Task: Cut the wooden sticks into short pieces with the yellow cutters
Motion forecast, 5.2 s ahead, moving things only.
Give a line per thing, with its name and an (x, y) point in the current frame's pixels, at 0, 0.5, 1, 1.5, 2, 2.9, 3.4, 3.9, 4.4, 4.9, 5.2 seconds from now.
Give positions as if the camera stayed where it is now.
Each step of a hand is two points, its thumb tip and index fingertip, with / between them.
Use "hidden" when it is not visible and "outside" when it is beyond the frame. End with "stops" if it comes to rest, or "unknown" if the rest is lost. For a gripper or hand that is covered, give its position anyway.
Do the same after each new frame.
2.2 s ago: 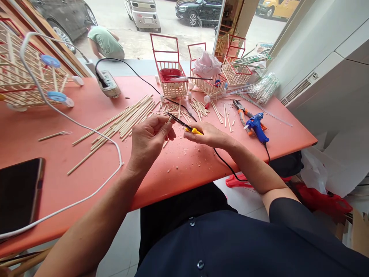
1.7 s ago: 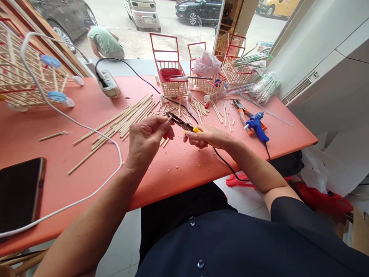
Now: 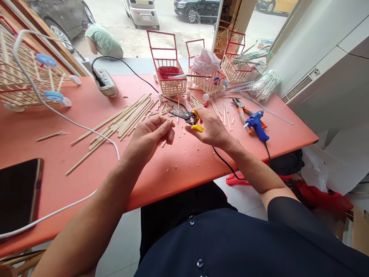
yellow-handled cutters: (190, 118) (193, 116) (192, 117) (193, 118) (197, 114) (211, 97) (209, 100) (211, 97) (203, 104) stops
short wooden stick: (171, 122) (171, 126) (159, 138) stops
short wooden stick: hidden hidden hidden hidden hidden hidden hidden (166, 103) (157, 137) stops
left hand: (179, 121)/(172, 128) (178, 126)/(170, 132) (160, 133)/(157, 136) (155, 134)/(162, 134) (134, 128)/(138, 128) (148, 117)/(151, 116) (165, 106)/(167, 106) (165, 111)/(166, 110) (161, 134)/(163, 133) (159, 133)/(162, 133) (157, 133)/(162, 133)
right hand: (181, 128)/(189, 121) (187, 123)/(193, 116) (185, 125)/(196, 121) (184, 126)/(196, 122) (183, 119)/(192, 124) (207, 84)/(191, 100) (204, 86)/(193, 104) (206, 89)/(194, 107) (195, 99)/(189, 115) stops

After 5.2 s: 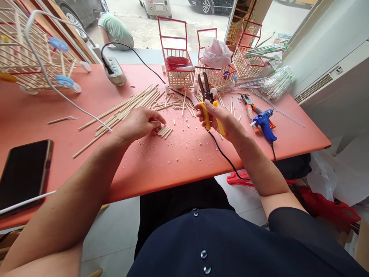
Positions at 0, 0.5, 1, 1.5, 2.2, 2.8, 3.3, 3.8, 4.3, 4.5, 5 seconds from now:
yellow-handled cutters: (208, 98) (208, 97) (213, 94) (214, 94) (208, 98) stops
left hand: (161, 125)/(166, 126) (158, 122)/(163, 124) (157, 96)/(160, 93) (174, 97)/(168, 99) (160, 128)/(157, 131) (159, 127)/(156, 132) (156, 127)/(157, 126) (155, 127)/(158, 126) (169, 129)/(161, 125) (170, 135)/(161, 125) (157, 126)/(157, 128)
right hand: (200, 91)/(194, 108) (200, 92)/(194, 108) (207, 88)/(197, 104) (206, 88)/(198, 104) (197, 96)/(196, 109) stops

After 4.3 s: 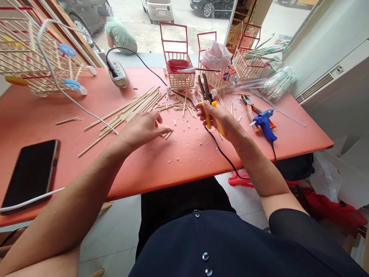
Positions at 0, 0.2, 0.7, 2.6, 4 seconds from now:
yellow-handled cutters: (208, 98) (208, 98) (208, 98) (207, 99) (200, 108)
left hand: (170, 130)/(162, 126) (171, 135)/(162, 126) (158, 126)/(158, 128) (161, 129)/(158, 130) (183, 127)/(173, 132)
right hand: (198, 95)/(196, 108) (198, 96)/(196, 108) (199, 97)/(195, 109) (197, 98)/(195, 109) (185, 115)/(189, 116)

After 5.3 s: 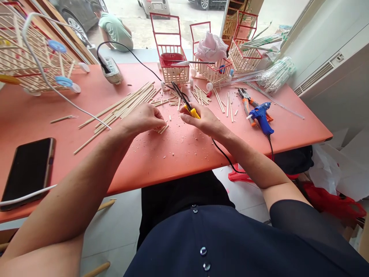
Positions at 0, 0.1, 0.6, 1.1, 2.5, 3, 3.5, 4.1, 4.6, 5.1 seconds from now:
yellow-handled cutters: (189, 106) (188, 107) (188, 106) (189, 107) (186, 118) stops
short wooden stick: (163, 128) (163, 128) (163, 129) (163, 128) (167, 114) (168, 113) (168, 115) (167, 117) (168, 114) (168, 111)
left hand: (166, 126)/(162, 128) (166, 127)/(162, 129) (163, 128)/(160, 129) (165, 129)/(161, 130) (173, 119)/(165, 118) (173, 118)/(166, 116) (174, 117)/(169, 115) (172, 116)/(170, 115) (175, 116)/(171, 112) (174, 112)/(169, 112)
right hand: (173, 118)/(181, 113) (173, 118)/(181, 113) (174, 119)/(180, 113) (174, 119)/(181, 113) (174, 129)/(180, 127) (175, 128)/(182, 127) (175, 126)/(188, 122) (176, 126)/(189, 121) (178, 124)/(189, 123) (172, 126)/(183, 126)

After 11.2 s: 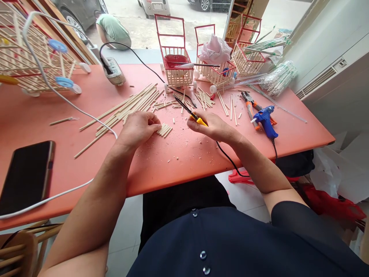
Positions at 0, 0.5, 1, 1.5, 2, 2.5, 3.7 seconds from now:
yellow-handled cutters: (195, 116) (194, 116) (194, 116) (191, 121) stops
short wooden stick: (160, 128) (160, 127) (159, 121) (168, 113) (170, 115) stops
left hand: (159, 128)/(158, 129) (159, 127)/(159, 129) (157, 125)/(156, 124) (174, 120)/(167, 119) (176, 122)/(171, 120) (175, 121)/(172, 120) (175, 117)/(172, 121)
right hand: (180, 124)/(194, 126) (180, 125)/(194, 126) (180, 125)/(194, 126) (180, 131)/(191, 128) (179, 132)/(192, 126) (178, 132)/(191, 127) (178, 129)/(188, 126)

